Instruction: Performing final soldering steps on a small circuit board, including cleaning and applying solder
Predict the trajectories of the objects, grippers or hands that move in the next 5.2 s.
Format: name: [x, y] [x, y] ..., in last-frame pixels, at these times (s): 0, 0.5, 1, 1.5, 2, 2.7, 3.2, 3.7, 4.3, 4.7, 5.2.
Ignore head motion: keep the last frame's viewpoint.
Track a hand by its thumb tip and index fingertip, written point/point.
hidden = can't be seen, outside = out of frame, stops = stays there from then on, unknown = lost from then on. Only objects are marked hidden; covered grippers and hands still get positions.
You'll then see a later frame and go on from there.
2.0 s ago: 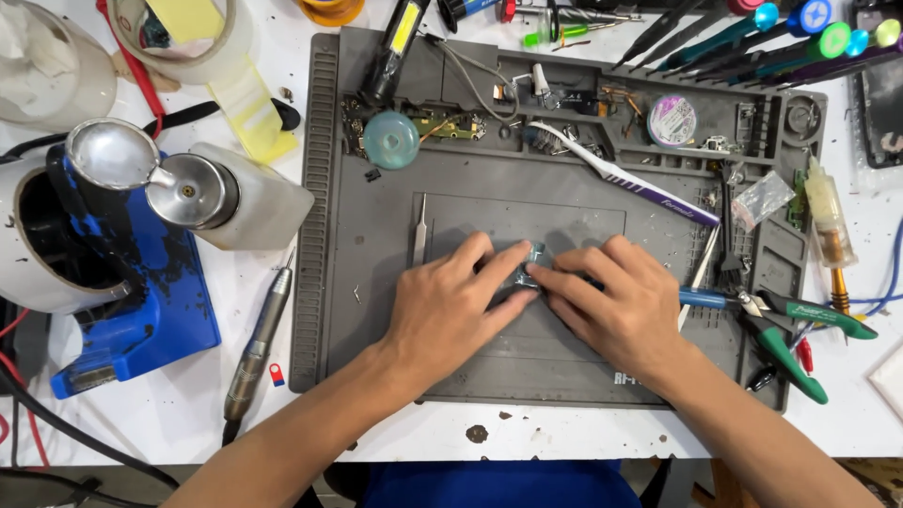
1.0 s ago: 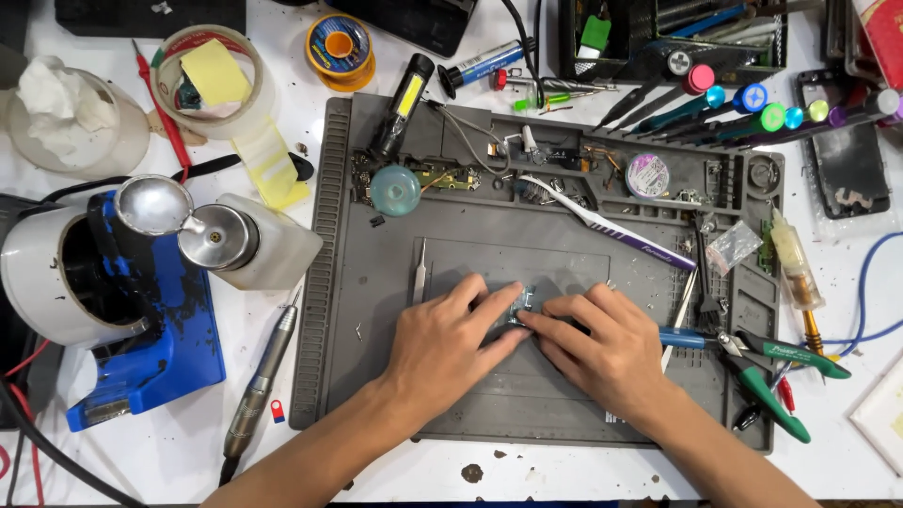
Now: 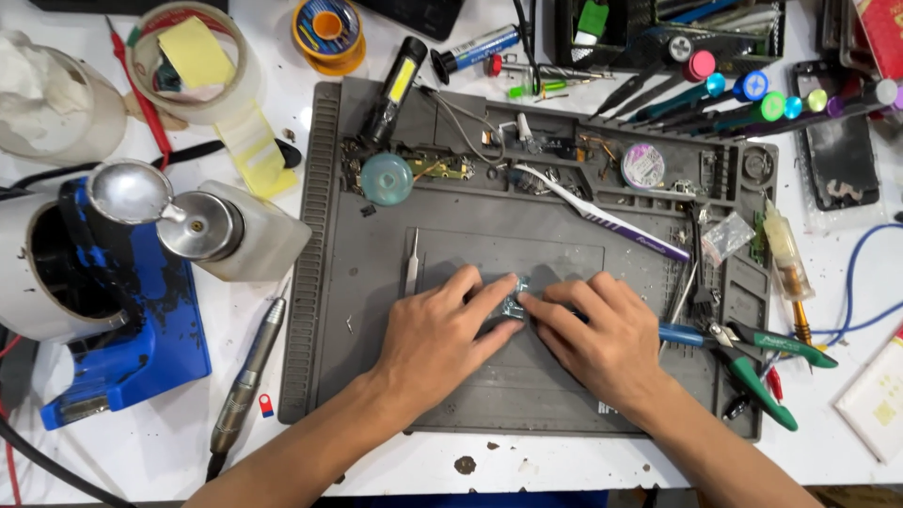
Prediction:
left hand: [511, 326]/[519, 280] [519, 323]/[512, 280] [518, 322]/[515, 281] [507, 324]/[522, 284] [509, 324]/[520, 285] [506, 328]/[494, 295] [506, 314]/[503, 326] [511, 329]/[510, 322] [516, 331]/[509, 325] [513, 330]/[500, 341] [514, 330]/[506, 332]
right hand: [542, 312]/[528, 304] [539, 304]/[530, 289] [539, 311]/[531, 302] [542, 314]/[531, 310] [542, 310]/[530, 307] [541, 306]/[529, 305] [524, 299]/[524, 294] [530, 294]/[530, 291] [520, 294]/[526, 293] [518, 301]/[522, 295] [522, 302]/[522, 300]

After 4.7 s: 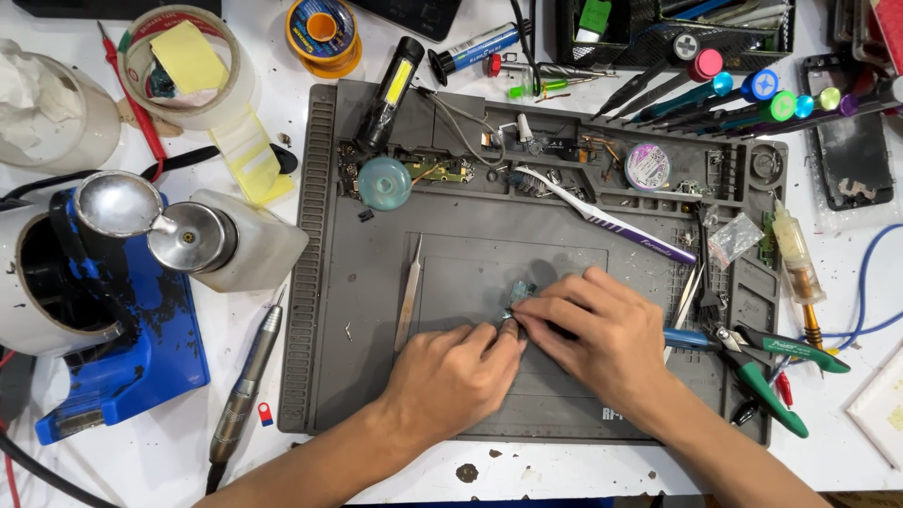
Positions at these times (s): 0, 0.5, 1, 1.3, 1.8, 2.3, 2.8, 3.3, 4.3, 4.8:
small blue-green circuit board: [516, 301] [517, 300] [517, 302] [518, 301] [517, 303] [518, 304] [520, 304] [531, 301] [602, 313] [601, 359]
blue-handled utility knife: [677, 337] [677, 333] [680, 330] [679, 331] [682, 324] [686, 326] [700, 324] [695, 363] [640, 288] [640, 288]
left hand: [513, 336]/[500, 348] [514, 336]/[506, 339] [511, 334]/[506, 339] [515, 335]/[507, 339] [515, 334]/[506, 337] [516, 337]/[508, 330] [526, 342]/[510, 331] [506, 312]/[501, 314] [574, 311]/[585, 314] [573, 359]/[584, 342]
right hand: [518, 307]/[521, 301] [522, 307]/[522, 306] [522, 308]/[522, 307] [526, 309]/[524, 302] [526, 305]/[526, 303] [530, 306]/[529, 305] [549, 284]/[551, 281] [601, 272]/[565, 245] [605, 326]/[615, 296] [603, 374]/[624, 339]

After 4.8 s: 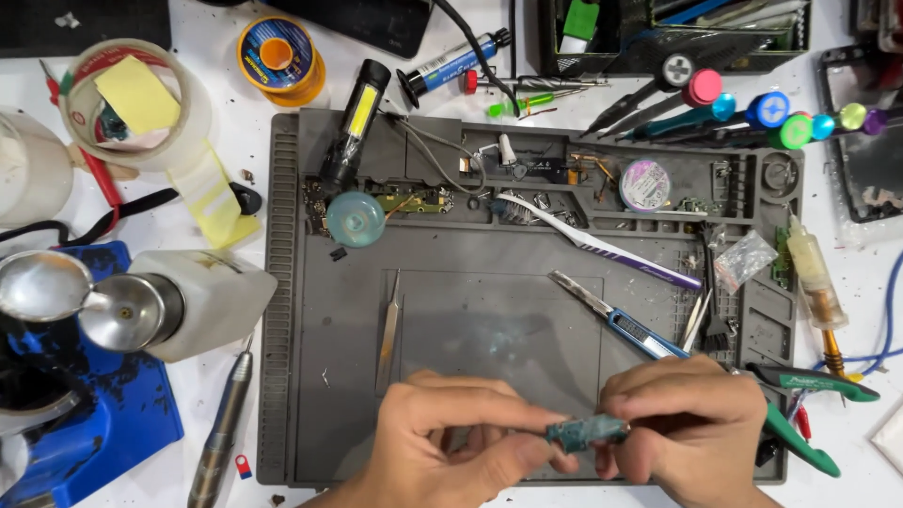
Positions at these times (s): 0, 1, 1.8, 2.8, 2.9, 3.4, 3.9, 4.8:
small blue-green circuit board: [587, 430] [579, 411] [543, 380] [511, 365] [510, 361] [499, 338] [516, 326] [504, 337]
blue-handled utility knife: [631, 330] [631, 330] [631, 330] [631, 330] [638, 350] [637, 341] [782, 466] [705, 424]
left hand: [551, 441]/[565, 419] [560, 437]/[561, 406] [537, 374]/[527, 399] [521, 341]/[507, 335] [514, 334]/[503, 320] [510, 364]/[490, 320] [500, 354]/[515, 303] [497, 362]/[503, 319]
right hand: [594, 436]/[614, 404] [621, 422]/[601, 388] [557, 394]/[550, 370] [656, 326]/[653, 318] [629, 344]/[648, 320] [653, 344]/[597, 298] [606, 354]/[581, 321] [561, 355]/[542, 340]

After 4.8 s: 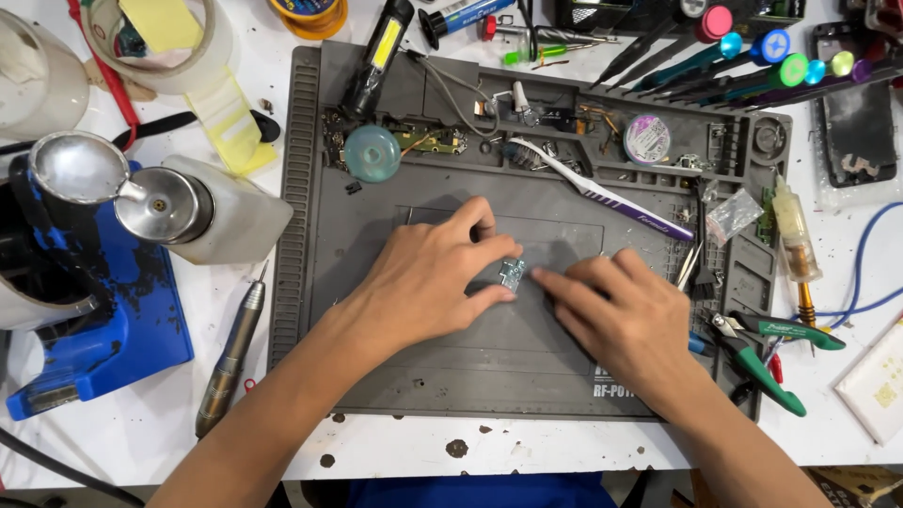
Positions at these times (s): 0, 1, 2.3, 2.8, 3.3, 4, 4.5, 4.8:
blue-handled utility knife: [696, 343] [672, 335] [677, 330] [678, 329] [678, 330] [678, 324] stops
right hand: [563, 292]/[546, 276] [541, 277]/[536, 278] [526, 276]/[528, 278] [527, 273]/[528, 280] [526, 275]/[530, 278] [529, 274]/[539, 271] stops

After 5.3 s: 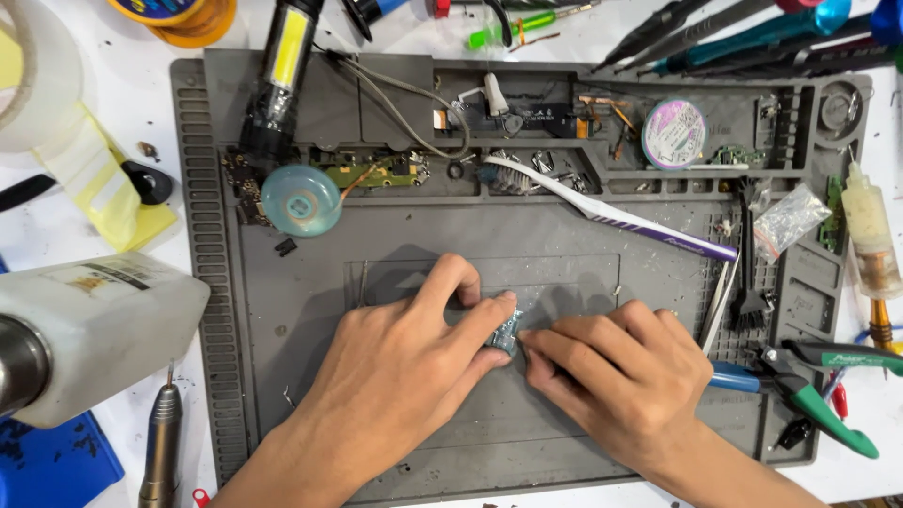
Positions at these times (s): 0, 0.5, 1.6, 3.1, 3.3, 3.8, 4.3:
blue-handled utility knife: [725, 375] [729, 380] [727, 376] [728, 388] stops

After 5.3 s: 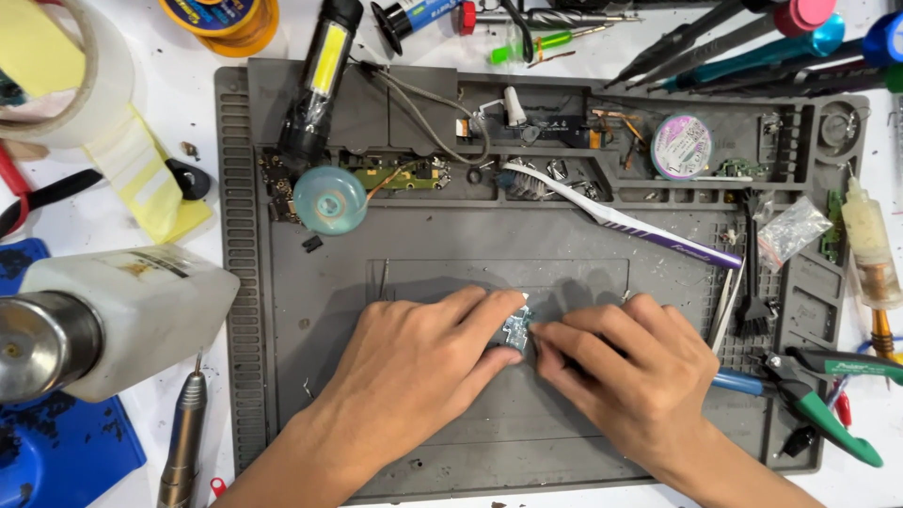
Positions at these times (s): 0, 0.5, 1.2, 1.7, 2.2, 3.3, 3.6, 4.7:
blue-handled utility knife: [728, 381] [727, 355] [724, 337] [728, 343] stops

